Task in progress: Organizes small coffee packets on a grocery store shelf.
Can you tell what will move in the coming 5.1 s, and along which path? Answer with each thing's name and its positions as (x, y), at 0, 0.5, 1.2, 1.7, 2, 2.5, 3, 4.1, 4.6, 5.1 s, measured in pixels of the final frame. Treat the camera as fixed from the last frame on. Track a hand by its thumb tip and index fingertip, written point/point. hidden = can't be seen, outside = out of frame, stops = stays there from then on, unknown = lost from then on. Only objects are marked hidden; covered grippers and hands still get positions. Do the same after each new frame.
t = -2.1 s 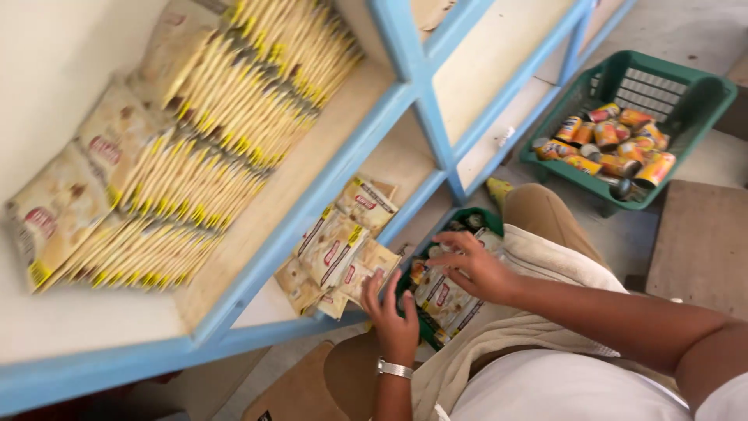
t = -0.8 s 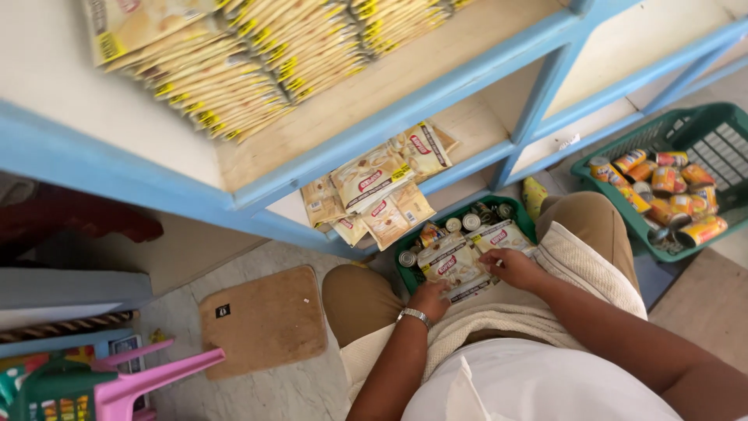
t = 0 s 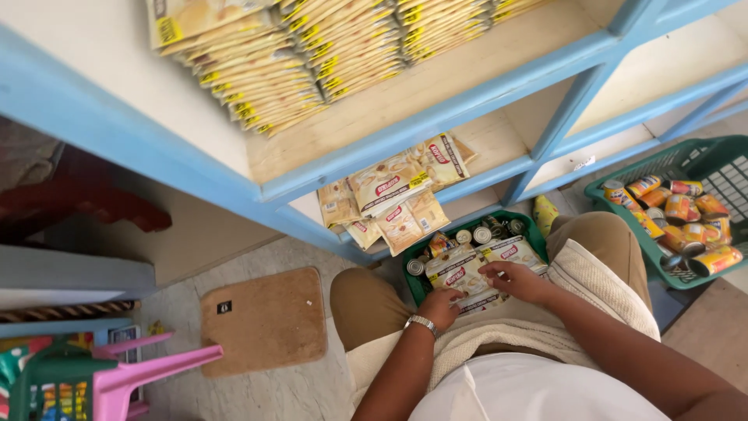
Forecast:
strip of cream Kopiko coffee packets: (388, 185) (388, 185) (390, 195) (424, 206) (476, 254) (466, 278) (455, 266) (466, 270) (473, 269) (475, 266)
left hand: (460, 307)/(464, 295) (415, 237)/(419, 222) (402, 225)/(395, 200) (449, 260)/(447, 234) (505, 311)/(502, 286) (427, 266)/(442, 263) (433, 271)/(434, 258) (432, 279)/(425, 279) (445, 279)/(440, 271) (449, 269)/(446, 267)
right hand: (490, 284)/(481, 274) (485, 268)/(476, 260) (482, 265)/(473, 257) (486, 250)/(472, 254) (484, 265)/(471, 267) (500, 307)/(473, 290) (500, 295)/(484, 267) (492, 265)/(484, 246) (490, 261)/(484, 252) (492, 263)/(487, 256)

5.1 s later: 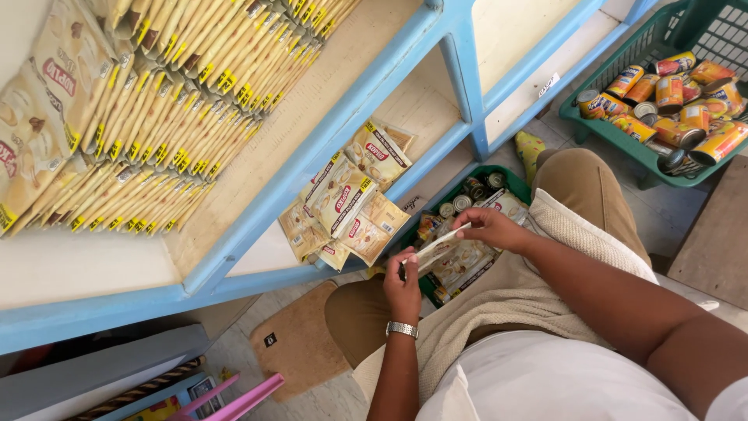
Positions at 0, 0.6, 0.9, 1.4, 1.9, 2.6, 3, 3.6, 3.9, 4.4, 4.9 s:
strip of cream Kopiko coffee packets: (438, 248) (437, 247) (445, 250) (443, 262) (442, 242) (442, 262) (439, 263) (441, 262) (447, 262) (443, 260) (439, 250)
left hand: (414, 257)/(413, 255) (416, 260)/(418, 251) (436, 264)/(430, 253) (429, 262)/(422, 253) (436, 271)/(434, 259) (399, 257)/(425, 249) (400, 259)/(424, 253) (406, 261)/(423, 255) (417, 265)/(423, 259) (420, 273)/(410, 255) (427, 275)/(409, 251)
right hand: (459, 237)/(453, 230) (456, 241)/(447, 222) (458, 231)/(451, 229) (455, 247)/(445, 235) (460, 223)/(448, 209) (460, 235)/(449, 226) (464, 249)/(453, 244) (455, 224)/(442, 221) (457, 229)/(453, 229) (466, 239)/(466, 238) (473, 234)/(469, 232)

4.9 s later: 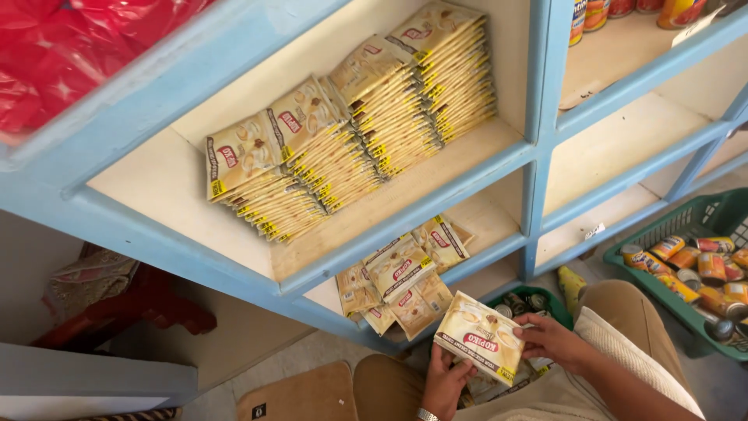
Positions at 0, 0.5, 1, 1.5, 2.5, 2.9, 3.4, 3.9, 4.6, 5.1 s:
strip of cream Kopiko coffee packets: (480, 338) (478, 302) (483, 292) (492, 222) (477, 63) (482, 53) (476, 48) (476, 39) (452, 37) (452, 37)
left hand: (467, 359)/(450, 333) (449, 324)/(441, 302) (481, 344)/(440, 295) (476, 278)/(437, 220) (444, 110)/(427, 83) (456, 93)/(445, 76) (459, 82)/(454, 67) (471, 114)/(484, 61) (470, 111)/(467, 51) (476, 147)/(468, 92)
right hand: (515, 329)/(511, 328) (524, 311)/(516, 303) (533, 307)/(524, 297) (538, 248)/(528, 238) (525, 93)/(513, 76) (511, 84)/(518, 41) (504, 65)/(510, 33) (489, 95)/(507, 38) (483, 104)/(478, 48) (488, 131)/(489, 74)

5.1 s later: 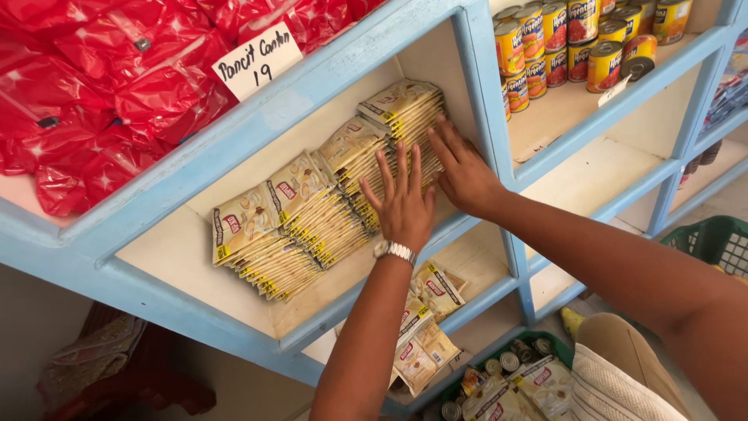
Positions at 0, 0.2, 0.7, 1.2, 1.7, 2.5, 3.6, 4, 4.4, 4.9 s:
strip of cream Kopiko coffee packets: (415, 318) (415, 318) (415, 318) (415, 318) (401, 296) (431, 295) (464, 341) (467, 341) (484, 357) (488, 358)
left hand: (431, 190)/(415, 146) (438, 234)/(421, 200) (429, 341)/(408, 308) (449, 413)/(440, 394) (388, 345)/(365, 325) (437, 370)/(427, 350) (437, 382)/(439, 371) (456, 384)/(449, 369) (465, 394)/(461, 382) (460, 400)/(449, 386)
right hand: (439, 176)/(431, 131) (441, 218)/(437, 178) (453, 301)/(441, 270) (488, 405)/(477, 393) (483, 401)/(474, 394) (475, 393)/(468, 385) (488, 379)/(485, 362) (492, 372)/(497, 354) (490, 361)/(489, 367) (492, 364)/(491, 366)

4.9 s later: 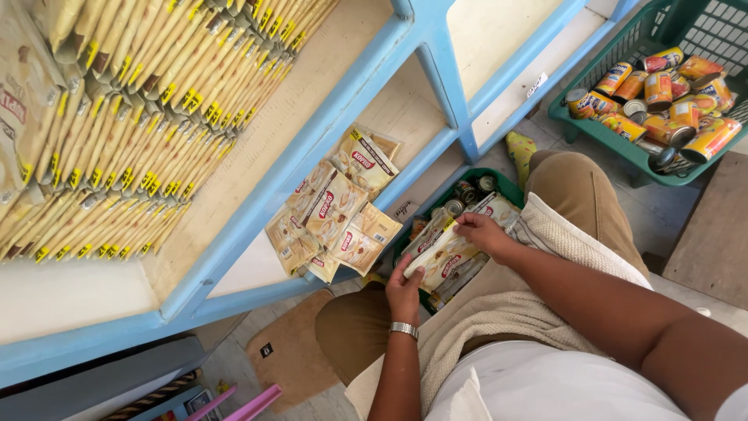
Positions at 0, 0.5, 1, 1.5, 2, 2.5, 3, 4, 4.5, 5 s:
strip of cream Kopiko coffee packets: (441, 251) (436, 254) (423, 257) (426, 274) (428, 278) (439, 264) (450, 266) (450, 262) (458, 258) (458, 250)
left hand: (421, 268)/(411, 254) (416, 268)/(410, 260) (403, 267)/(405, 264) (390, 283)/(412, 283) (397, 281)/(407, 269) (403, 275)/(410, 262) (427, 273)/(425, 264) (431, 280)/(419, 265) (445, 254)/(441, 238) (450, 274)/(427, 242)
right hand: (454, 228)/(452, 230) (456, 249)/(447, 238) (446, 252)/(441, 231) (446, 255)/(441, 254) (456, 269)/(449, 270) (453, 248)/(444, 245) (460, 233)/(464, 223) (463, 243)/(467, 232) (481, 261)/(483, 257) (487, 256)/(485, 240)

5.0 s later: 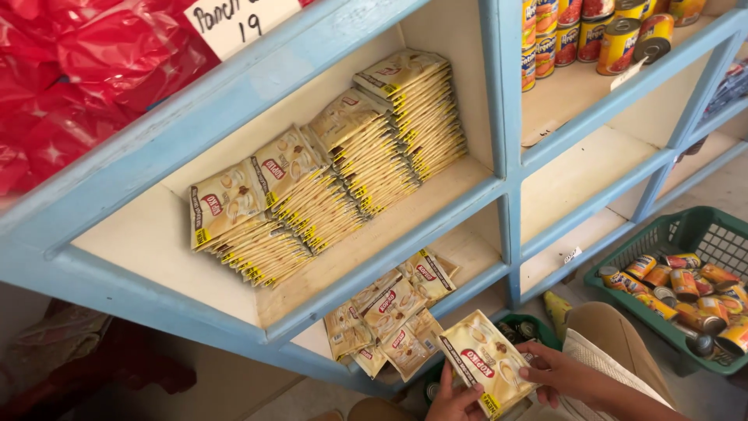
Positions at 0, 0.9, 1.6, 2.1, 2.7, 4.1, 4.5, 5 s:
strip of cream Kopiko coffee packets: (487, 363) (455, 284) (395, 182) (365, 131) (356, 118) hidden hidden hidden
left hand: (480, 386)/(457, 353) (441, 329)/(414, 287) (383, 229)/(362, 200) (355, 171)/(332, 146) (350, 158)/(341, 137) (407, 310)/(414, 296) (396, 342)/(388, 318) (387, 329)/(379, 313)
right hand: (518, 366)/(513, 355) (512, 319)/(489, 279) (460, 207)/(444, 181) (419, 125)/(415, 121) (399, 130)/(392, 104) (462, 263)/(448, 247) (493, 333)/(480, 313) (502, 353)/(486, 342)

